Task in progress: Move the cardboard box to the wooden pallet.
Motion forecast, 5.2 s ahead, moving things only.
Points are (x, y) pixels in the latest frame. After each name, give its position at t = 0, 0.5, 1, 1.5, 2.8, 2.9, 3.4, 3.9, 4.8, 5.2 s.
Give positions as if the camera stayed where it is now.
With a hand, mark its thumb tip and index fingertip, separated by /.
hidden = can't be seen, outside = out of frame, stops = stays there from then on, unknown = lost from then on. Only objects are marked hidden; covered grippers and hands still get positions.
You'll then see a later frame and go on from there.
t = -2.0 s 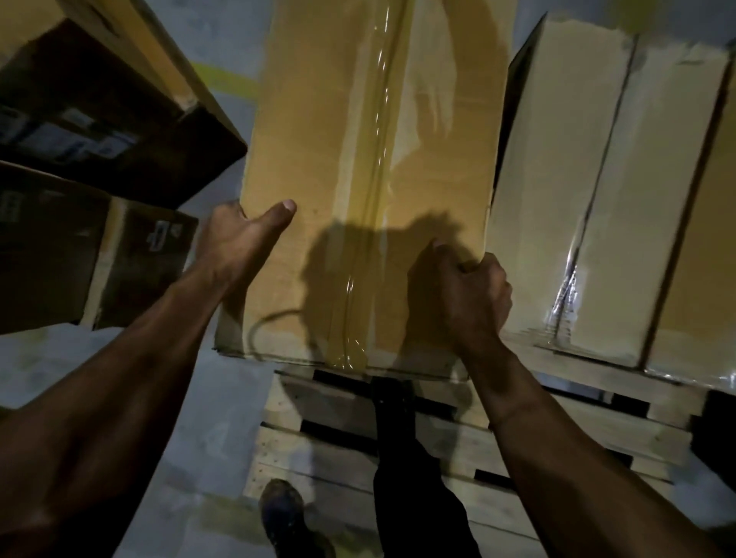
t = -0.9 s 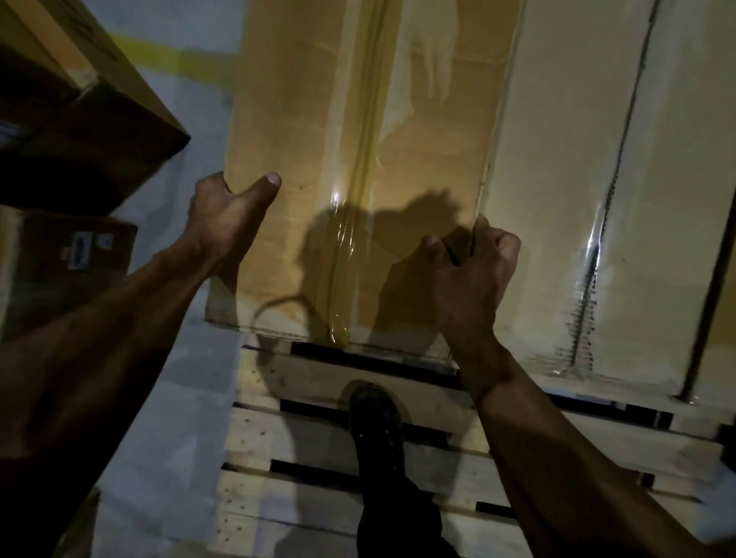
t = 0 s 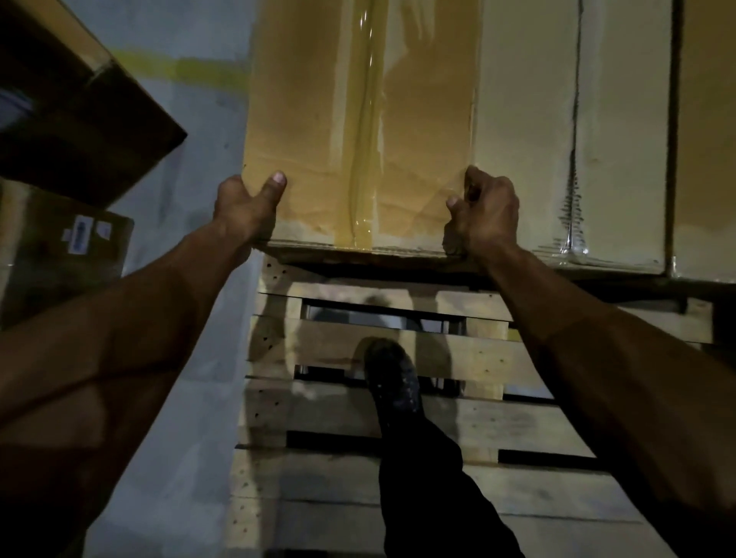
cardboard box with yellow tape: (366, 92) (365, 81) (367, 76) (369, 113) stops
left hand: (277, 169)/(263, 179) (295, 200)/(260, 156) (286, 239)/(286, 184) (278, 317)/(240, 311) unknown
right hand: (455, 196)/(474, 168) (427, 240)/(455, 200) (456, 256)/(455, 198) (416, 318)/(435, 295) unknown

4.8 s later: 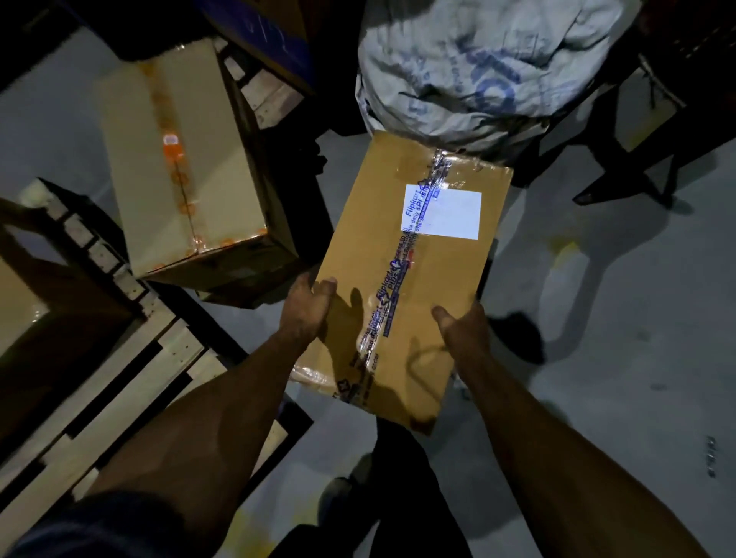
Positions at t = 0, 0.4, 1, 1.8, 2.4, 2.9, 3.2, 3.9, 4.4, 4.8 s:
Flipkart cardboard box with white label: (400, 274) (402, 274) (394, 283) (256, 527) outside outside outside (25, 507) (56, 476) (68, 459)
left hand: (332, 278)/(313, 274) (350, 251)/(330, 261) (343, 259)/(328, 282) outside outside outside outside outside outside/(36, 521) (14, 500)/(52, 503)
right hand: (428, 303)/(456, 302) (431, 282)/(459, 293) (425, 283)/(466, 291) outside/(391, 497) outside outside outside (49, 462)/(89, 430) (83, 432)/(113, 404) (96, 417)/(123, 394)

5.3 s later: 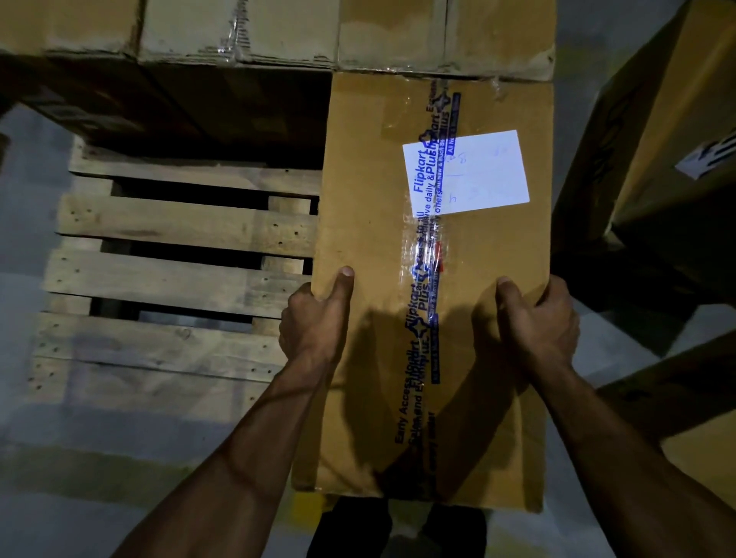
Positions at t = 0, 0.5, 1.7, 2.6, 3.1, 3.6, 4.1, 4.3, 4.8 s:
Flipkart cardboard box with white label: (431, 280) (427, 261) (422, 238) (398, 238) stops
cardboard box with clear tape and red sticker: (696, 431) (696, 431) (696, 431) (696, 431) (696, 431) (696, 431) (696, 431) (712, 412) (649, 385)
left hand: (345, 263)/(329, 291) (345, 264)/(327, 290) (334, 477)/(310, 398) outside unknown
right hand: (506, 274)/(536, 273) (506, 272)/(557, 254) (458, 491)/(518, 419) outside unknown

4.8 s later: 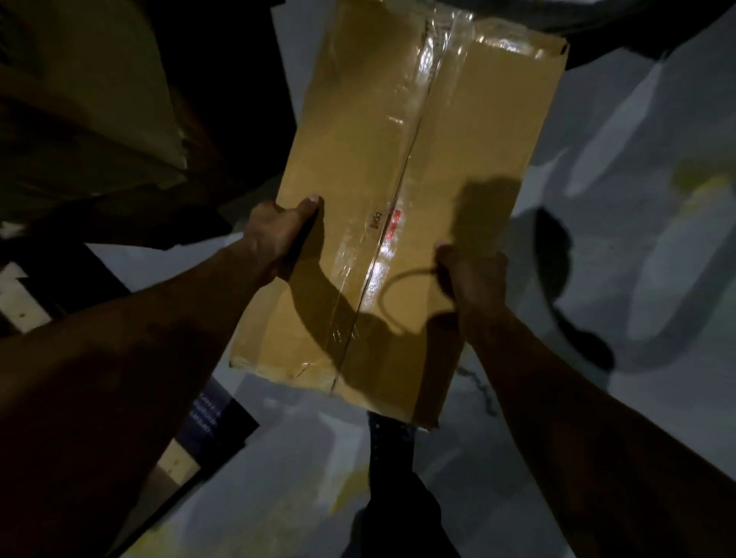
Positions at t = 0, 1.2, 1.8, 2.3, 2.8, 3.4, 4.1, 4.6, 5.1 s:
cardboard box with clear tape and red sticker: (393, 213) (378, 290) (198, 546) outside hidden outside outside outside outside
left hand: (314, 191)/(296, 218) (210, 367)/(226, 363) unknown
right hand: (436, 238)/(456, 249) (468, 417)/(492, 372) unknown

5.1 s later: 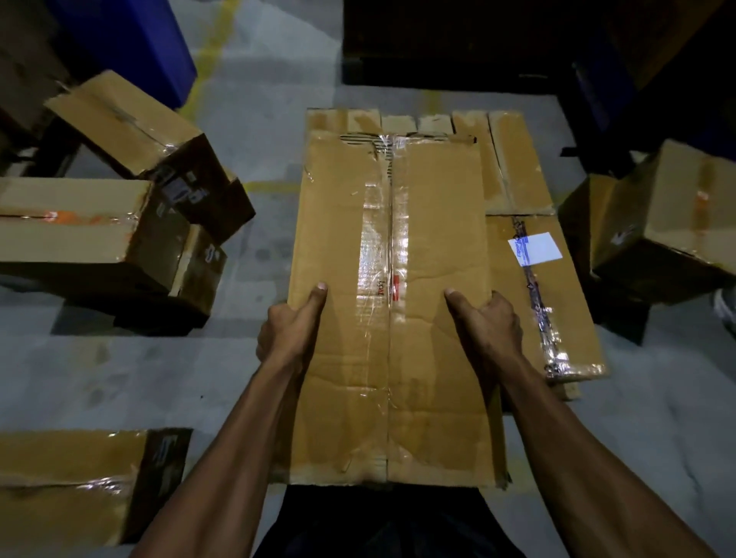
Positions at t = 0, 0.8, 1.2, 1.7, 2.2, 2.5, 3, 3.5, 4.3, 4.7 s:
cardboard box with clear tape and red sticker: (390, 301) (426, 322) (435, 315) (435, 297) (431, 297) (430, 296) (437, 295) stops
left hand: (322, 274)/(309, 306) (390, 311)/(374, 332) (407, 309)/(393, 324) (411, 291)/(398, 305) (397, 293)/(392, 305) (402, 292)/(389, 306) (419, 354)/(391, 330) (417, 382)/(394, 342) stops
right hand: (449, 284)/(470, 296) (470, 311)/(488, 317) (474, 307)/(489, 309) (474, 295)/(493, 291) (469, 302)/(490, 285) (470, 305)/(485, 287) (474, 364)/(489, 338) (482, 378)/(486, 346) (489, 376)/(490, 348) (483, 382)/(489, 350)

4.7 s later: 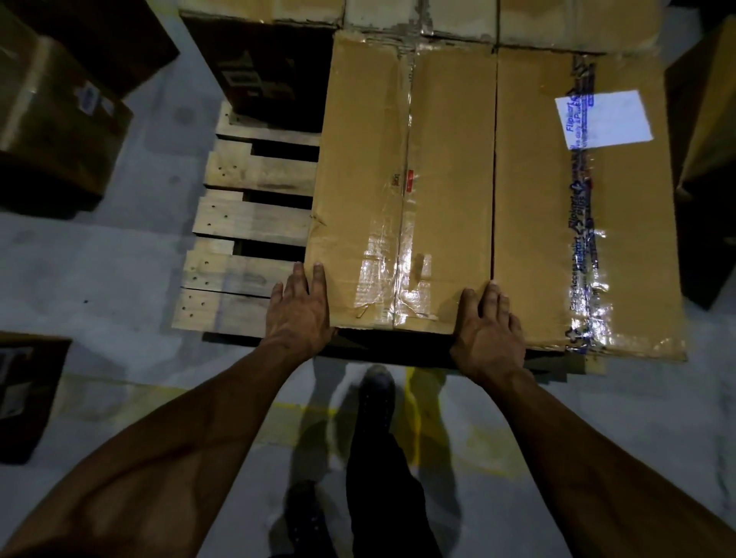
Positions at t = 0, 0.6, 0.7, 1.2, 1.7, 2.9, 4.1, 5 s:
cardboard box with clear tape and red sticker: (404, 184) (405, 200) (405, 200) (405, 200) (405, 200) (405, 200) hidden hidden
cardboard box with orange Mi tape: (713, 132) (713, 132) (713, 132) (713, 132) (713, 132) (713, 132) outside outside
left hand: (338, 325)/(312, 259) (267, 536)/(252, 461) outside unknown
right hand: (450, 340)/(473, 288) outside/(481, 505) outside unknown

